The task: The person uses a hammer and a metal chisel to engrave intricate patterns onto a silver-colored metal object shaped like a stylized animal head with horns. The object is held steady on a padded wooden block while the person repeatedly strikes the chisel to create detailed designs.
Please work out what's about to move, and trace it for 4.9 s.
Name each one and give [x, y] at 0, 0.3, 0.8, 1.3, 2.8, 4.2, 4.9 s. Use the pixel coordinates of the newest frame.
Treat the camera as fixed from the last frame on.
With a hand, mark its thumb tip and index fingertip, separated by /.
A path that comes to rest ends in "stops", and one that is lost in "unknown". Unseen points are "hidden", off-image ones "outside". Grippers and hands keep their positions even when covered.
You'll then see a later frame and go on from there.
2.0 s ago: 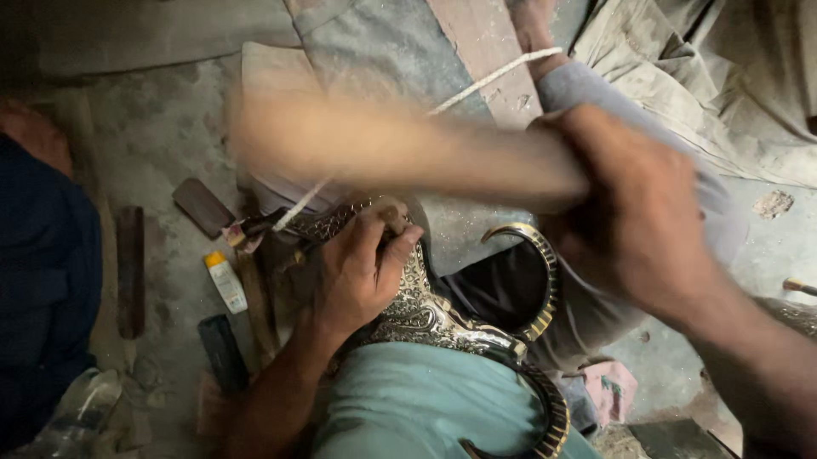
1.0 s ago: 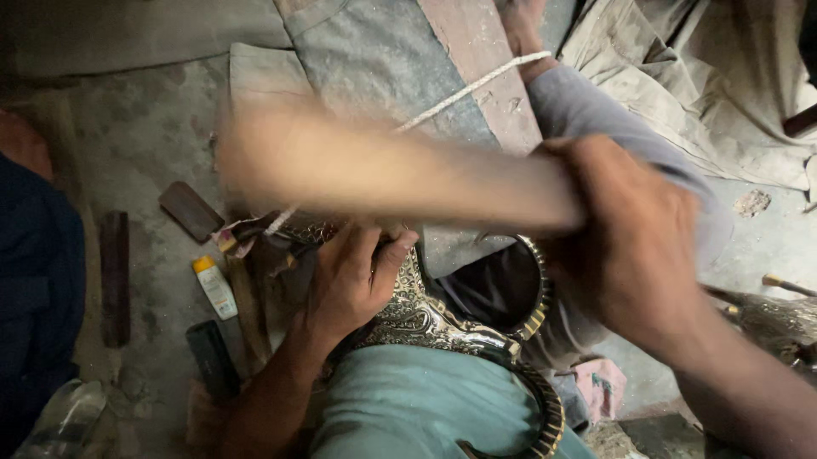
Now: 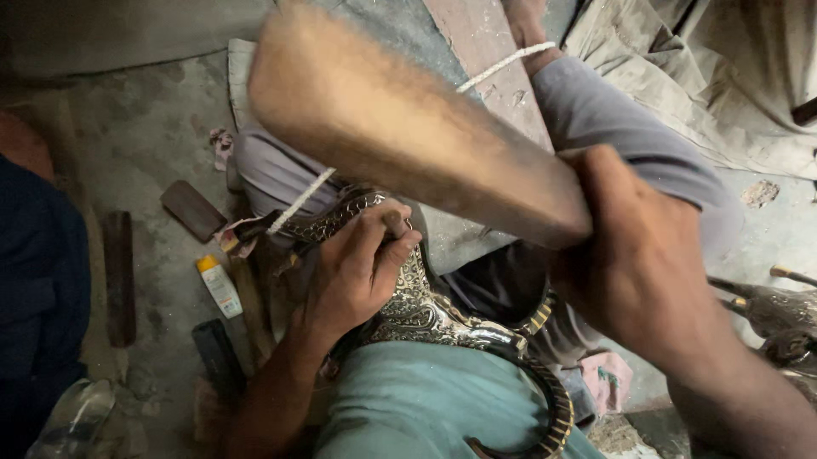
wooden mallet stick: [466, 166] [507, 182] [607, 218] [562, 149] [477, 177] [474, 145] [477, 203]
small metal chisel: [394, 227] [421, 214] [369, 179] [395, 213] hidden [380, 211] hidden
left hand: [415, 238]/[401, 220] [422, 237]/[422, 201] [397, 201]/[383, 165] [413, 226]/[400, 195] [405, 225]/[393, 204] [399, 227]/[388, 203] [395, 244]/[390, 218]
right hand: [559, 230]/[565, 180] [558, 250]/[579, 209] [581, 303]/[595, 256] [545, 256]/[581, 154] [536, 183]/[525, 137] [524, 199]/[544, 146] [553, 213]/[546, 165]

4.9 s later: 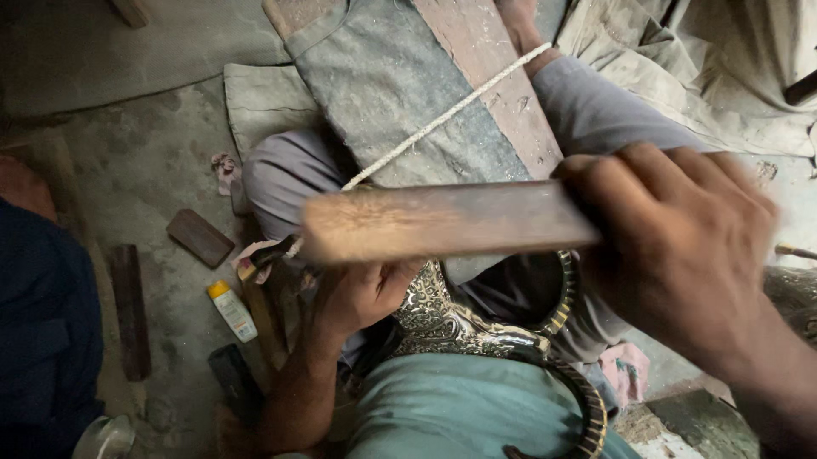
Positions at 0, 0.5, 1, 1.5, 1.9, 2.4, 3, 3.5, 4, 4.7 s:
wooden mallet stick: [504, 217] [531, 216] [631, 100] [479, 178] [480, 187] [488, 139] [448, 202] [461, 152] [592, 123] [633, 207]
small metal chisel: hidden hidden [399, 239] [403, 233] [397, 231] [389, 230] [389, 232] [389, 235] [421, 228] [392, 249]
left hand: [422, 261]/[415, 236] [391, 237]/[371, 217] [426, 251]/[402, 230] [420, 246]/[406, 227] [414, 249]/[399, 227] [410, 246]/[393, 225] [398, 261]/[381, 223] [406, 249]/[394, 227] [424, 255]/[425, 217] [404, 272]/[393, 226]
right hand: [580, 220]/[572, 176] [610, 229]/[612, 177] [583, 223]/[602, 149] [516, 215]/[517, 154] [540, 194]/[537, 152] [534, 213]/[555, 153] [511, 214]/[517, 161] [510, 223]/[525, 147] [571, 238]/[578, 182] [575, 292]/[597, 259]

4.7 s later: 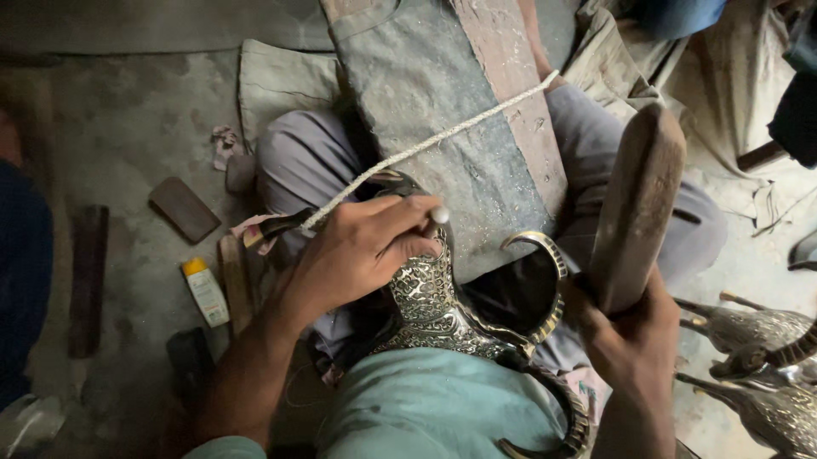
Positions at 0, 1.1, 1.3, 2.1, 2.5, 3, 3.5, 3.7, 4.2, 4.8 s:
wooden mallet stick: [634, 223] [495, 331] [497, 333] [602, 250] [586, 257] [575, 283] [578, 291] [571, 292] [578, 282] [597, 222]
small metal chisel: [431, 226] [358, 211] [363, 206] [435, 205] [456, 230] [458, 245] [460, 245] [456, 243] [446, 215] [467, 218]
left hand: [439, 250]/[437, 205] [367, 232]/[353, 202] [374, 229]/[362, 200] [446, 235]/[442, 188] [449, 252]/[468, 208] [444, 261]/[466, 226] [446, 257]/[468, 227] [426, 251]/[466, 224] [454, 241]/[456, 199] [465, 241]/[469, 204]
right hand: [574, 292]/[595, 265] [510, 367]/[528, 328] [514, 370]/[530, 330] [573, 311]/[605, 259] [592, 306]/[625, 260] [587, 314]/[615, 273] [579, 321]/[606, 279] [585, 328]/[617, 284] [593, 328]/[619, 283] [596, 277]/[622, 227]

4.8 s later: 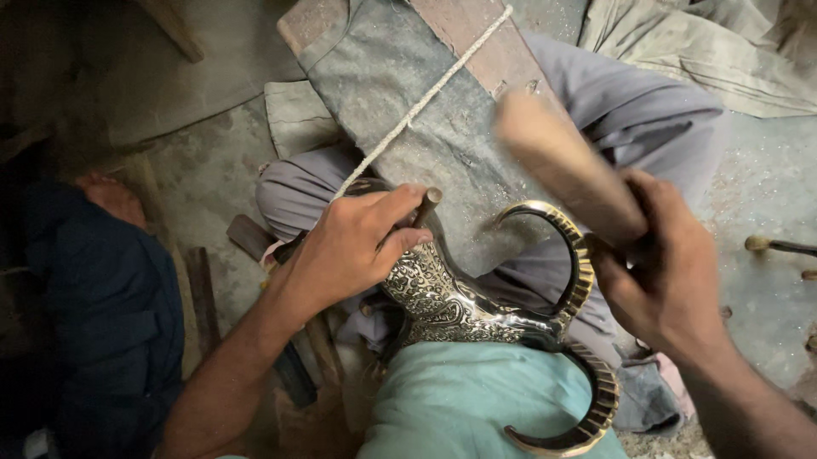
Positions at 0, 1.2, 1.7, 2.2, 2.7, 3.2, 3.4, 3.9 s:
wooden mallet stick: [587, 182] [565, 220] [563, 239] [571, 253] [596, 192] [568, 190] [573, 173] [572, 189]
small metal chisel: [424, 212] [424, 212] [426, 214] [436, 221] [436, 203] [436, 200] [437, 197] [440, 193]
left hand: [427, 235]/[421, 198] [424, 234]/[426, 193] [424, 239]/[426, 199] [425, 239]/[432, 211] [440, 227]/[431, 192] [440, 222]/[427, 192] [440, 220]/[431, 186] [443, 221]/[436, 181]
right hand: [598, 245]/[617, 182] [598, 258]/[615, 196] [601, 271]/[614, 211] [609, 291]/[606, 241] [619, 240]/[634, 185] [603, 218]/[605, 162] [604, 219]/[602, 168] [605, 228]/[606, 176]

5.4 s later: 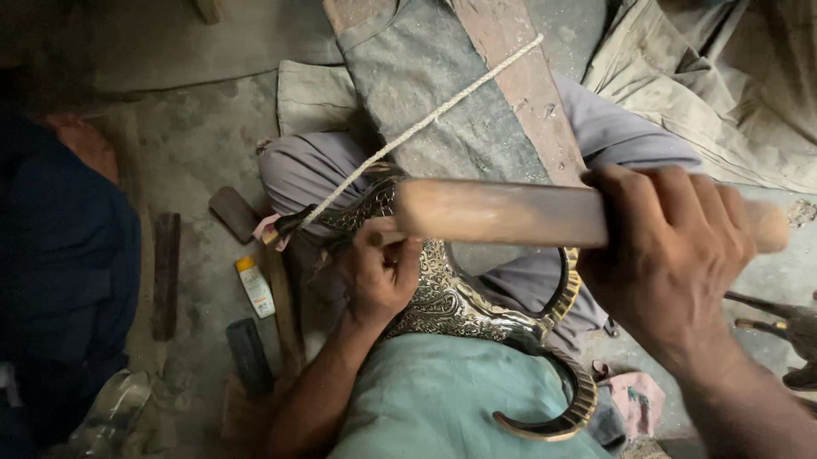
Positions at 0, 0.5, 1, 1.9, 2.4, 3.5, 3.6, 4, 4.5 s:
wooden mallet stick: [568, 217] [491, 265] [567, 212] [568, 191] [538, 155] [624, 173] [661, 154] [660, 214] [654, 212]
small metal chisel: [378, 242] hidden hidden hidden [401, 227] [285, 236] [269, 241] [311, 228] [330, 205]
left hand: [417, 234]/[398, 222] [425, 241]/[412, 228] [420, 241]/[410, 225] [424, 236]/[409, 217] [429, 233]/[414, 212] [319, 231]/[295, 224] [305, 237]/[279, 228] [336, 233]/[315, 216] [360, 212]/[334, 190]
right hand: [596, 209]/[599, 174] [558, 224]/[544, 167] [603, 207]/[606, 161] [580, 176]/[574, 146] [594, 191]/[578, 148] [673, 225]/[698, 198] [643, 224]/[675, 208] [618, 244]/[624, 243] [617, 242]/[628, 240]

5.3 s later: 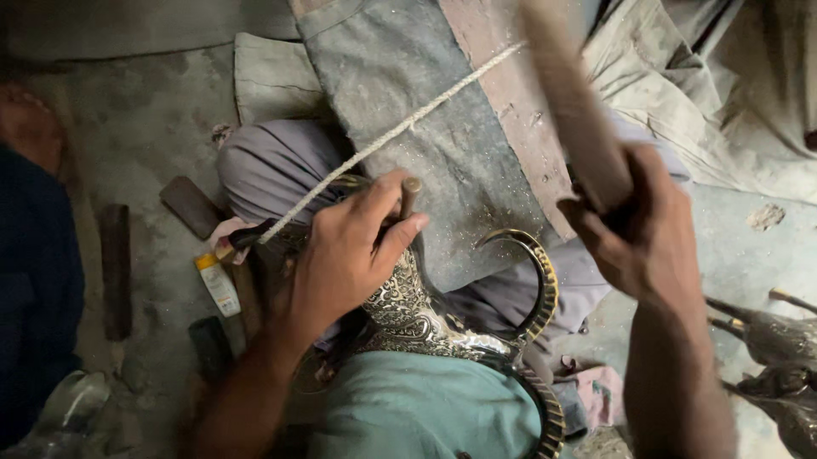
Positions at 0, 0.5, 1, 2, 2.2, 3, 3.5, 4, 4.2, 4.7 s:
wooden mallet stick: [585, 128] [544, 108] [556, 108] [542, 132] [550, 134] [475, 155] [474, 126] [488, 155] [480, 136] [487, 153]
small metal chisel: [407, 203] [401, 196] [399, 197] [390, 199] [386, 197] [381, 200] stops
left hand: [423, 218]/[409, 174] [416, 218]/[402, 194] [411, 220]/[403, 190] [404, 220]/[400, 188] [401, 219]/[393, 193] [392, 213]/[388, 187] [389, 212]/[384, 184] [391, 212]/[386, 184] [389, 215]/[385, 188] [390, 216]/[385, 196]
right hand: [570, 205]/[606, 153] [552, 189]/[550, 140] [548, 192]/[554, 149] [536, 190]/[533, 144] [540, 191]/[540, 163] [538, 151]/[531, 134] [513, 153]/[513, 131] [571, 155]/[551, 121] [528, 174]/[519, 149] [580, 180]/[563, 151]

